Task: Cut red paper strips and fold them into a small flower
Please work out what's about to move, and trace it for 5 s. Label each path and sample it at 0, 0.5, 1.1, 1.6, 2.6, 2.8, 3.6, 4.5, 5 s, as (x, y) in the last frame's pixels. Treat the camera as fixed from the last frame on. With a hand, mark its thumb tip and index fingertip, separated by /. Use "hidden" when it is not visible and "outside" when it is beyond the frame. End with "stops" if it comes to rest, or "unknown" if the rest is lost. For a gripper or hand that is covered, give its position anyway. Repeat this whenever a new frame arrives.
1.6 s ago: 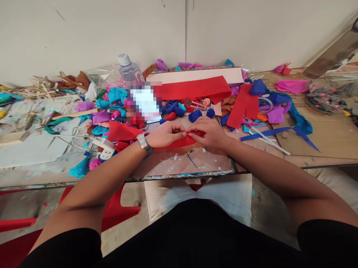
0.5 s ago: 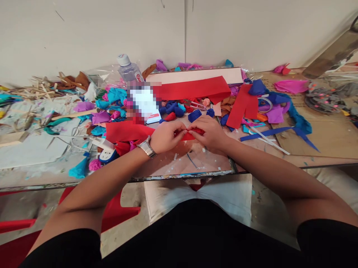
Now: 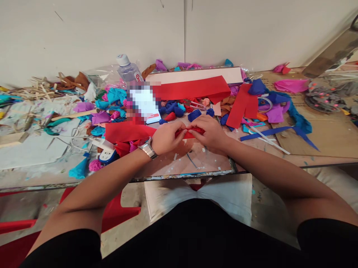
red crepe paper strip: (189, 136) (189, 135) (189, 135) (188, 135) (188, 133) (187, 133) (184, 142) (178, 143) (179, 142)
left hand: (186, 131)/(185, 133) (187, 130)/(187, 131) (188, 130)/(186, 130) (187, 131)/(186, 130) (185, 131)/(185, 133) (182, 131)/(183, 133) (185, 138)/(185, 142) (185, 136)/(186, 140) (185, 134)/(185, 138)
right hand: (189, 130)/(188, 130) (190, 130)/(190, 131) (190, 130)/(191, 131) (190, 130)/(191, 131) (192, 130)/(192, 132) (192, 129)/(193, 130) (188, 135)/(187, 135) stops

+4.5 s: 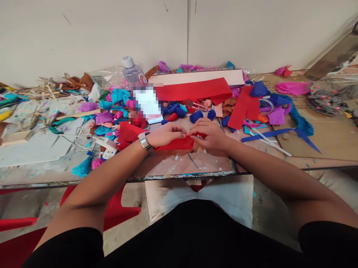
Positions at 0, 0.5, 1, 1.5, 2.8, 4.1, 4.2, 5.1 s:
red crepe paper strip: (180, 144) (180, 143) (181, 143) (184, 141) (189, 138) stops

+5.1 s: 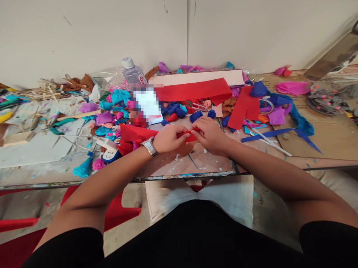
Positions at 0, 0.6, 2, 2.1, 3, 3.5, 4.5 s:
red crepe paper strip: (190, 138) (188, 140) (182, 144) stops

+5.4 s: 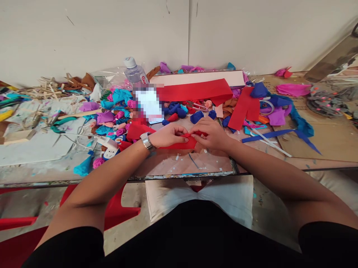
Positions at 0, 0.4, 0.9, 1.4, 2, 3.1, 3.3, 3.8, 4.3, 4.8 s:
red crepe paper strip: (184, 144) (183, 144) (183, 145) (184, 145) (189, 141) (189, 141) (189, 140) (189, 139) (190, 139) (187, 142)
left hand: (191, 142)/(190, 141) (191, 138)/(190, 140) (192, 138)/(191, 141) (192, 138)/(190, 142) (192, 133)/(190, 136) (190, 134)/(189, 136) (188, 135)/(188, 136) (185, 136)/(184, 139) (187, 136)/(186, 140) (189, 136)/(186, 142)

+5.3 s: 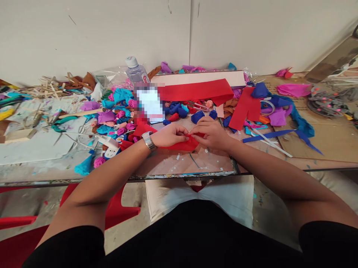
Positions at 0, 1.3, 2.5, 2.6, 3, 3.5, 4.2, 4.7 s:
red crepe paper strip: (185, 145) (183, 145) (188, 141) stops
left hand: (190, 139)/(190, 142) (191, 137)/(190, 140) (190, 133)/(191, 135) (190, 133)/(191, 135) (191, 134)/(191, 135) (190, 132)/(187, 135) (190, 131)/(183, 133) (190, 131)/(190, 133)

